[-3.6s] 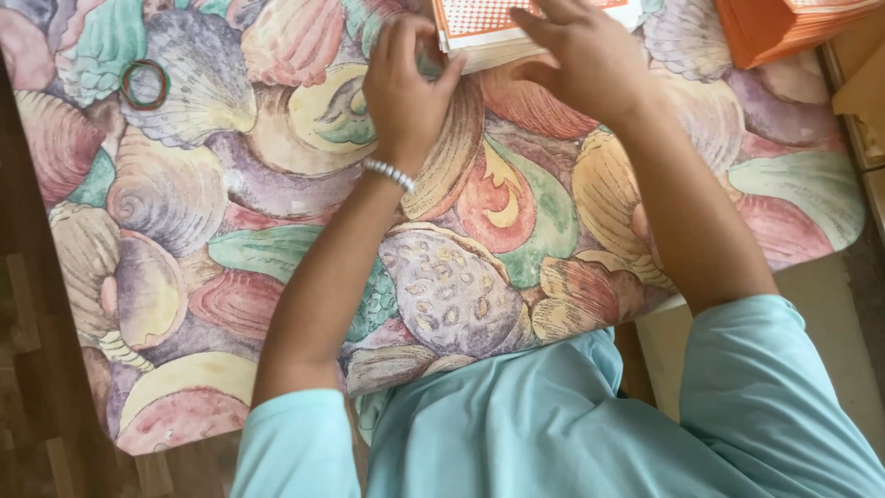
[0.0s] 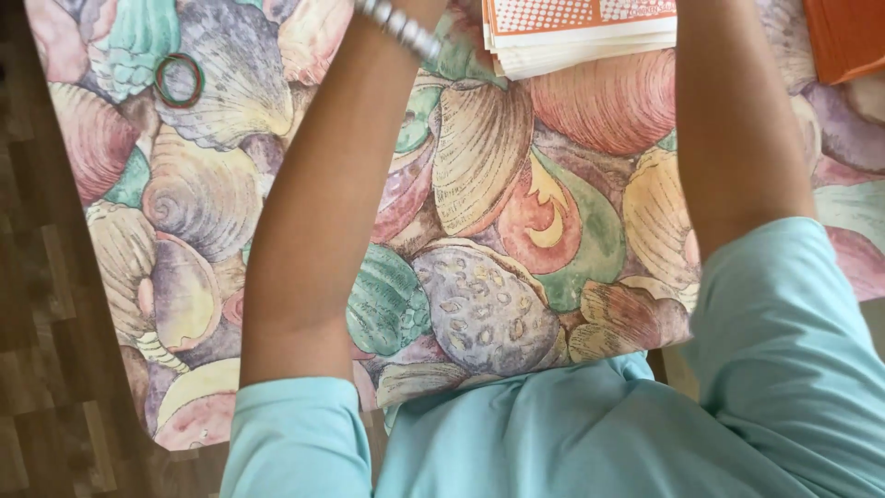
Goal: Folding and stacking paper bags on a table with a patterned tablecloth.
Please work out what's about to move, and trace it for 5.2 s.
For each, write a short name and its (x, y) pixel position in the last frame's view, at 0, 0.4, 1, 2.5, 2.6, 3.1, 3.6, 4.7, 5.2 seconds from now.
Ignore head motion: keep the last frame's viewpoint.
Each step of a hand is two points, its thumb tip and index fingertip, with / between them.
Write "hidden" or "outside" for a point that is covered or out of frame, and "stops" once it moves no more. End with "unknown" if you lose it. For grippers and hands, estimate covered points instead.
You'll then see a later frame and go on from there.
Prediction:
bunch of white and orange printed paper bag sheets: hidden (505, 89) (559, 155) (579, 134) (577, 136) (578, 132) (571, 126) (562, 133) (534, 148)

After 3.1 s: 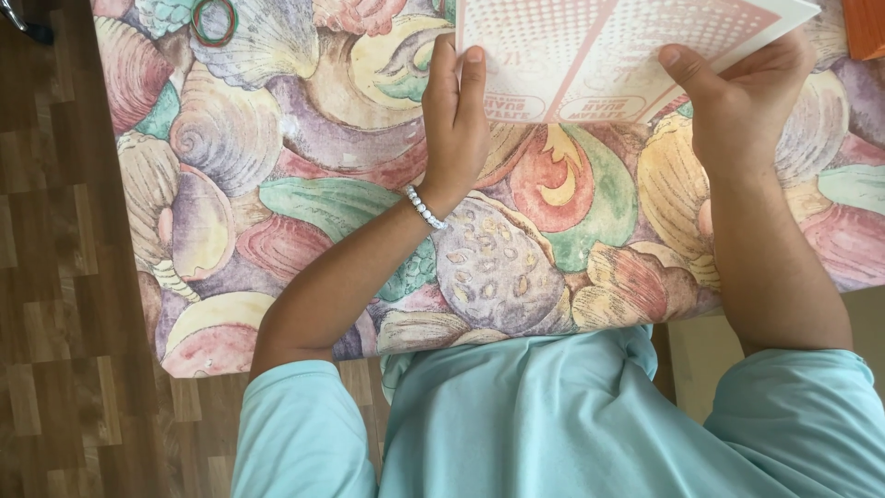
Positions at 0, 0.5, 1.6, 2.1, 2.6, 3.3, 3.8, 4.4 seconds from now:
bunch of white and orange printed paper bag sheets: (595, 55) (588, 52) (579, 60) (551, 74) (562, 197) (554, 181) (542, 108) (552, 101)
left hand: (473, 54)/(480, 77) (486, 64)/(491, 42) (489, 63)/(492, 43) (489, 64)/(495, 61) (455, 153)/(442, 115) (498, 156)/(490, 102) (461, 93)/(474, 84) (455, 115)/(458, 83)
right hand: (657, 42)/(690, 30) (636, 52)/(685, 15) unknown

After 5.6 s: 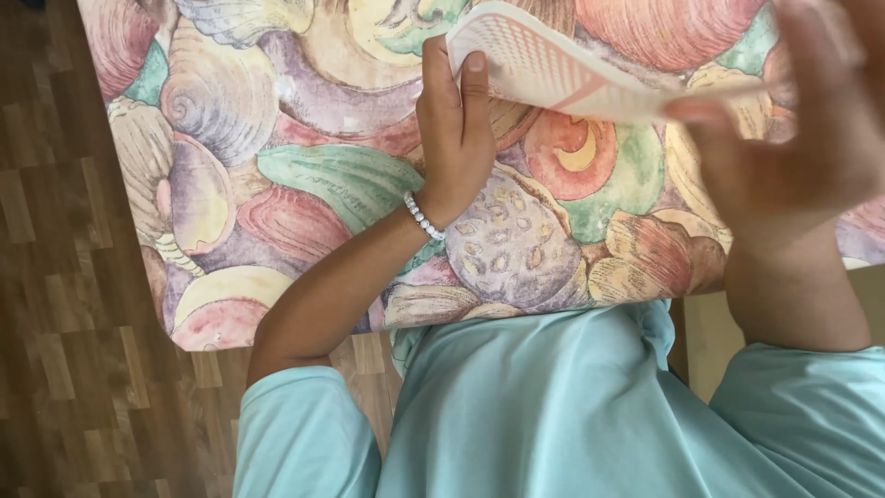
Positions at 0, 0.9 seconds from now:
bunch of white and orange printed paper bag sheets: (574, 76) (558, 171)
left hand: (473, 57)/(473, 73) (462, 88)/(464, 51)
right hand: (675, 110)/(781, 8) (542, 85)/(543, 83)

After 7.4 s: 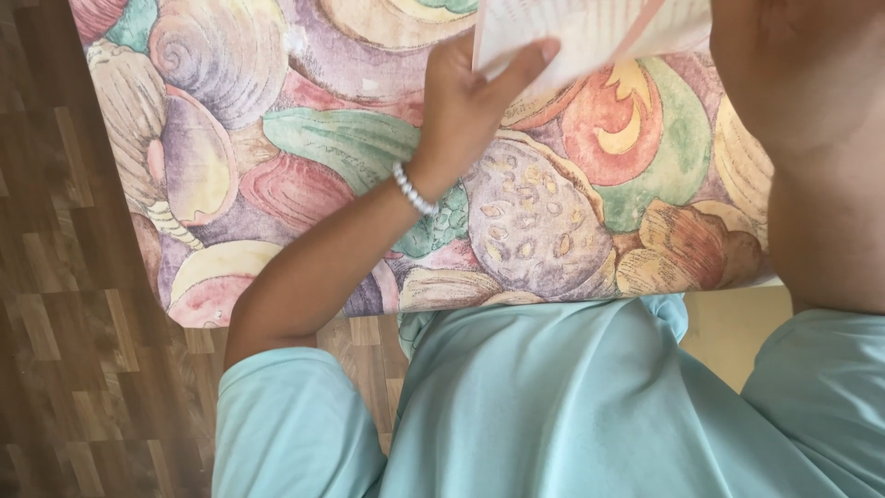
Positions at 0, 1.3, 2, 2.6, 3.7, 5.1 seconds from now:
bunch of white and orange printed paper bag sheets: (608, 28) (589, 158) (588, 161) (588, 162) (595, 161) (589, 165)
left hand: (552, 58)/(537, 81) (497, 152)/(468, 60) (495, 69)/(485, 89) (514, 86)/(481, 108) (500, 80)/(480, 112) (514, 121)/(535, 79)
right hand: outside/(731, 48) (573, 66)/(576, 63) (617, 60)/(589, 77) (602, 81)/(576, 89) (589, 83)/(538, 85) (656, 80)/(623, 84)

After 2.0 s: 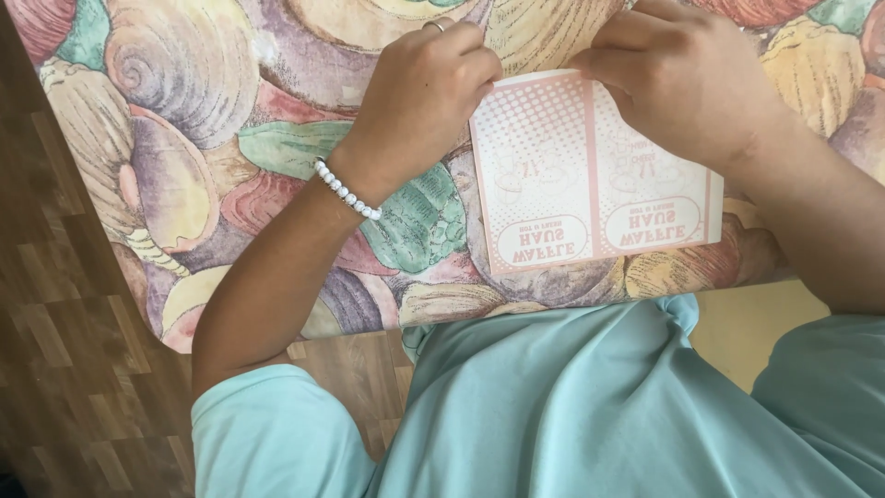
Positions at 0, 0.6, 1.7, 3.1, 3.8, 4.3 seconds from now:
left hand: (486, 69)/(476, 93) (508, 89)/(473, 114) (492, 84)/(472, 119) (510, 128)/(531, 80) (512, 124)/(560, 75) (523, 130)/(556, 81)
right hand: (622, 52)/(590, 73) (605, 77)/(576, 86) (591, 81)/(535, 85) (666, 72)/(628, 78) (664, 68)/(618, 80) (676, 70)/(616, 81)

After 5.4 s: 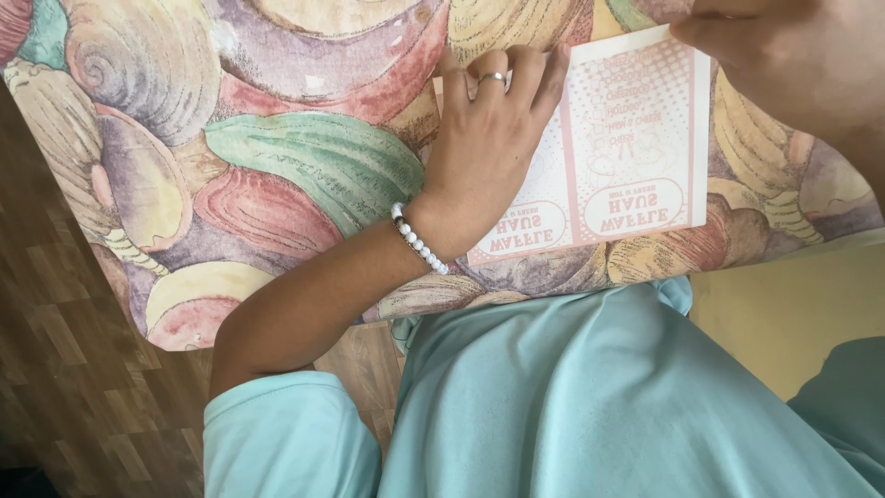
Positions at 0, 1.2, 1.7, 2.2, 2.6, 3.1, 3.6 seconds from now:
bunch of white and orange printed paper bag sheets: (573, 149) (574, 146) (574, 151) (586, 134) (729, 95) (765, 41) (753, 2)
left hand: (517, 99)/(558, 43) (534, 95)/(582, 40) (527, 90)/(579, 47) (609, 110)/outside (696, 59)/outside (658, 57)/(644, 55) (650, 37)/(595, 84)

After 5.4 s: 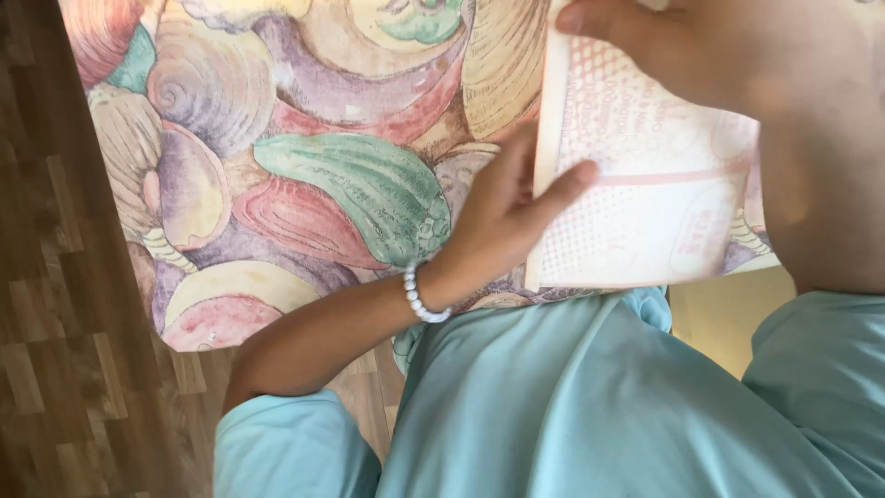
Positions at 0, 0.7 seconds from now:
bunch of white and orange printed paper bag sheets: (643, 166) (572, 171)
left hand: (592, 176)/(587, 126) (504, 136)/(499, 78)
right hand: (572, 1)/(624, 6) (501, 77)/(504, 69)

